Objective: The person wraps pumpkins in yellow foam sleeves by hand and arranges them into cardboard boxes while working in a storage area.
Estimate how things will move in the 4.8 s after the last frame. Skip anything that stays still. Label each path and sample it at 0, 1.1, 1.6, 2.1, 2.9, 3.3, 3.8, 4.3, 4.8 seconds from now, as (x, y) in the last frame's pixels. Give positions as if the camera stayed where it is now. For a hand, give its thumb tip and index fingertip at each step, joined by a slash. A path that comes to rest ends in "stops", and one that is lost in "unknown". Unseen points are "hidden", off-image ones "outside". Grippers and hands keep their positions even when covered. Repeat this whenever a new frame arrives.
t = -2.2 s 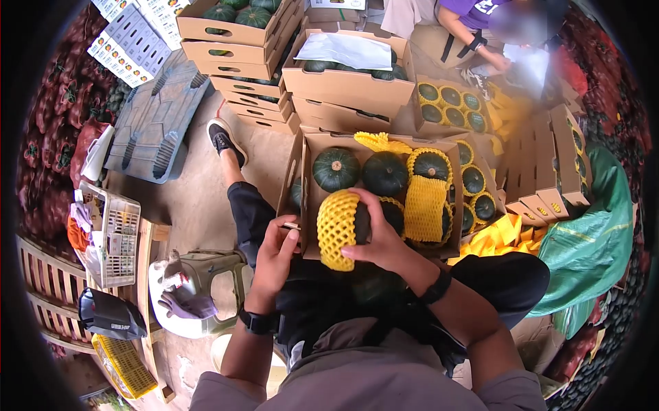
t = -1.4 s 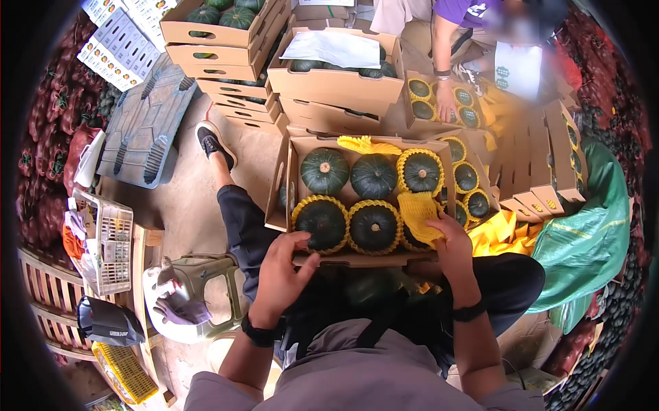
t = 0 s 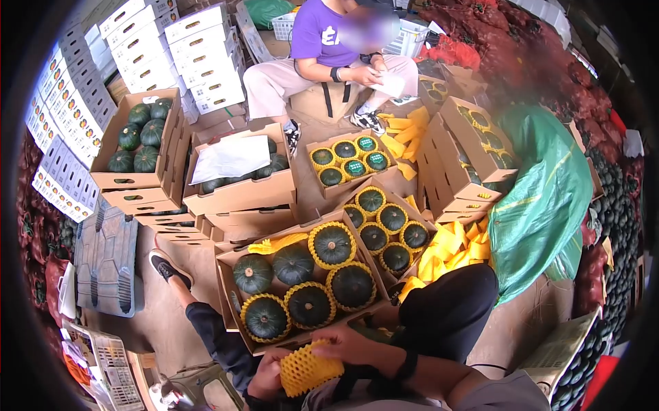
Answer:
dark green pumpkin: (293, 264) (300, 342) (300, 331) (305, 336) (346, 275) (290, 262) stops
yellow foam sleeve: (310, 368) (262, 315) (284, 310) (289, 313) (349, 272) (279, 263) (287, 244) stops
yellow foam sleeve: (276, 244) (276, 244) (276, 244) (276, 244) (270, 241) (272, 318) (307, 332) (317, 362) (325, 330)
left hand: (282, 367)/(298, 366) (254, 359)/(290, 330) (299, 350)/(262, 317) (264, 352)/(267, 318) (253, 262)/(254, 247) (256, 304)/(259, 300) (292, 340)/(292, 329) (308, 359)/(302, 354) (311, 348)/(314, 339)
right hand: (312, 350)/(308, 351) (309, 340)/(295, 332) (319, 316)/(316, 300) (314, 337)/(310, 301) (346, 276)/(350, 250) (295, 286)/(273, 257) (313, 333)/(314, 319) (329, 356)/(316, 354) (335, 313)/(328, 303)

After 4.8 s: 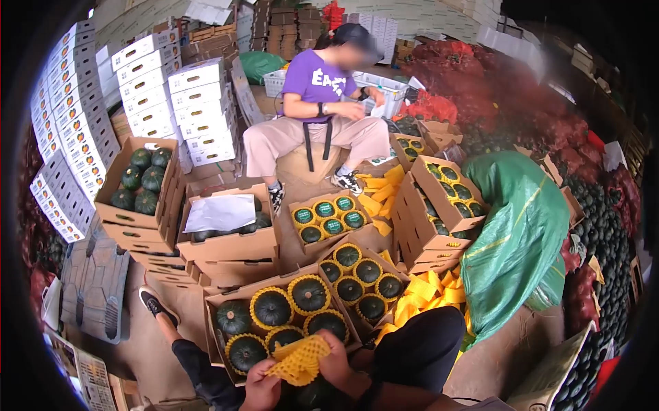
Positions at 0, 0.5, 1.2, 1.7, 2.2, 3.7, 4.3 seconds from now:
dark green pumpkin: (234, 317) (234, 317) (231, 317) (264, 374) (283, 367) (248, 325) (353, 243)
yellow foam sleeve: (299, 361) (307, 376) (226, 365) (241, 349) (281, 342) (243, 330) (350, 233)
left hand: (285, 373)/(289, 367) (276, 382)/(273, 379) (204, 364)/(206, 348) (221, 384)/(238, 359) (262, 374)/(234, 350) (221, 346)/(220, 351) (239, 369)/(233, 353)
right hand: (307, 347)/(302, 338) (311, 351)/(296, 349) (231, 334)/(219, 303) (262, 364)/(254, 354) (282, 341)/(285, 337) (235, 338)/(218, 316) (339, 326)/(337, 312)

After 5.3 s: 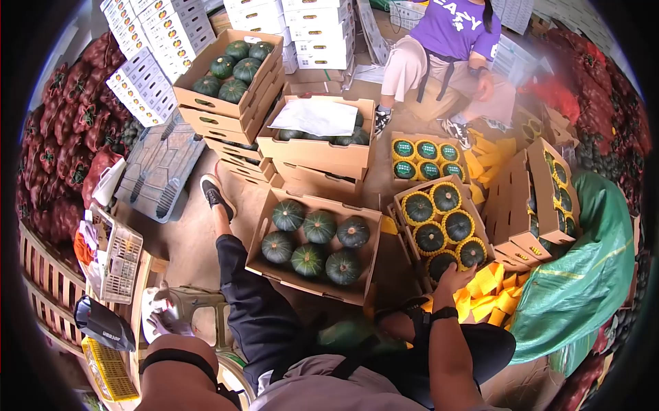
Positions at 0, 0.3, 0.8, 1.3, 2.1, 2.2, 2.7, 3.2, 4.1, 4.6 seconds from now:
cardboard box of pumpkins: (314, 245) (314, 245) (315, 243) (317, 248) (334, 254) (334, 254) (334, 254) (334, 254) (339, 251) (378, 250)
dark green pumpkin: (277, 247) (277, 247) (277, 247) (277, 247) (290, 257) (269, 258) (246, 256) (288, 262) (300, 264) (300, 264)
right hand: (451, 266)/(472, 264) (389, 270)/(394, 259) (375, 262)/(374, 259) (388, 263)/(383, 259) (321, 239)/(322, 225) (317, 238)/(318, 224) (320, 232)/(322, 231) (340, 312)/(338, 309) (518, 311)/(518, 289) (526, 312)/(530, 312)

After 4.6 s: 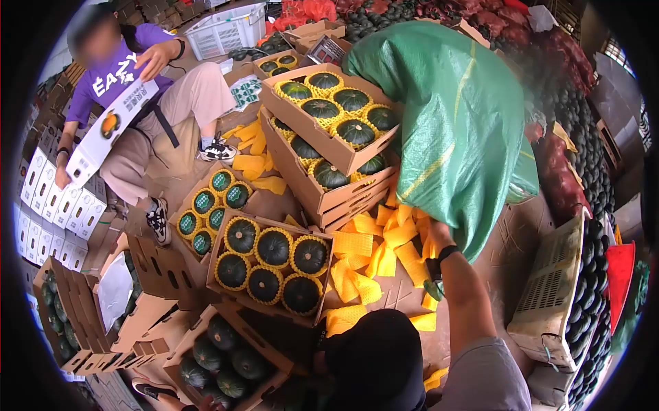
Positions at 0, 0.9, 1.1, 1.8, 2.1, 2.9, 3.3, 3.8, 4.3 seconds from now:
cardboard box of pumpkins: (227, 360) (229, 361) (224, 362) (218, 373) stops
bunch of yellow foam sleeves: hidden (386, 271) (369, 277) (216, 377) (228, 362) (231, 370) stops
left hand: (219, 409)/(207, 399) (223, 403)/(217, 397) (242, 410)/(234, 404) outside outside outside outside outside outside
right hand: (429, 220)/(434, 212) (388, 276)/(395, 261) (382, 307)/(378, 287) (236, 403)/(214, 387) (229, 383)/(220, 362) outside outside outside outside

